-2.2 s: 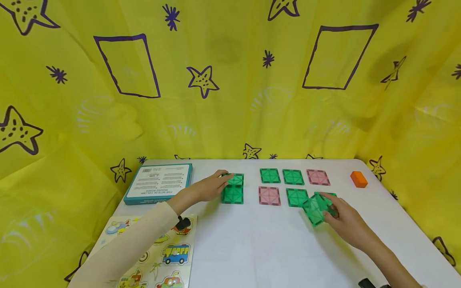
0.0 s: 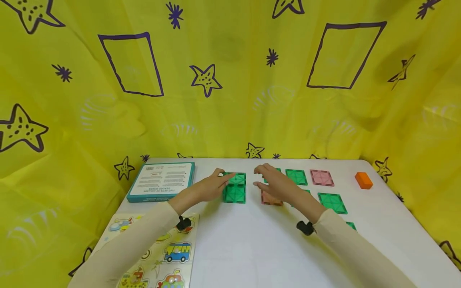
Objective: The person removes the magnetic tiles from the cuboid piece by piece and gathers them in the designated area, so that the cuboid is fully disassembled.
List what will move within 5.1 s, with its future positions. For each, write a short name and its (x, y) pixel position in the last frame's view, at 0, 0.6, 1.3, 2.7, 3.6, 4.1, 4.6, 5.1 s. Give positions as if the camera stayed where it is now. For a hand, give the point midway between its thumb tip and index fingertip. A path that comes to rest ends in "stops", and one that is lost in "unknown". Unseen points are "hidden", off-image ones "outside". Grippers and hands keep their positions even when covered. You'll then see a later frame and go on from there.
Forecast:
green square magnetic tile: (237, 178) (236, 179) (239, 174) (292, 187) (308, 229) (306, 229) (303, 233) (303, 233)
right hand: (258, 181) (240, 176) (241, 170) (299, 180) (308, 220) (306, 223) (290, 211) (248, 194)

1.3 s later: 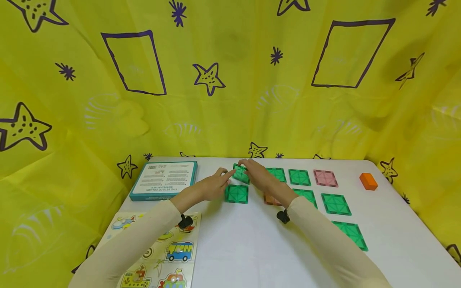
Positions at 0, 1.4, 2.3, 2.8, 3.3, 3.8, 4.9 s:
green square magnetic tile: (241, 174) (296, 188) (314, 234) stops
right hand: (243, 169) (302, 181) (311, 221) (309, 224) (293, 211) (251, 194) (245, 202)

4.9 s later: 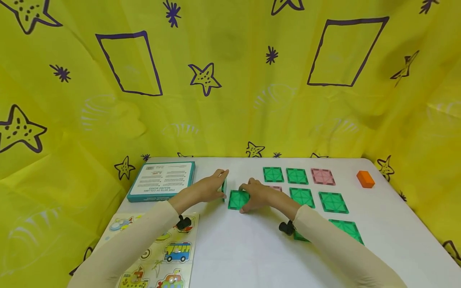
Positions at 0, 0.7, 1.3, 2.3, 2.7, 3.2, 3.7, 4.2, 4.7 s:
green square magnetic tile: (239, 200) (262, 194) (275, 222) (271, 223) stops
green square magnetic tile: (224, 188) (224, 188) (224, 189) (224, 189) (224, 189) (225, 187) (221, 188) (235, 187) hidden
right hand: (243, 201) (265, 196) (278, 222) (265, 218) (242, 192) (227, 186) (224, 187) (239, 189) unknown

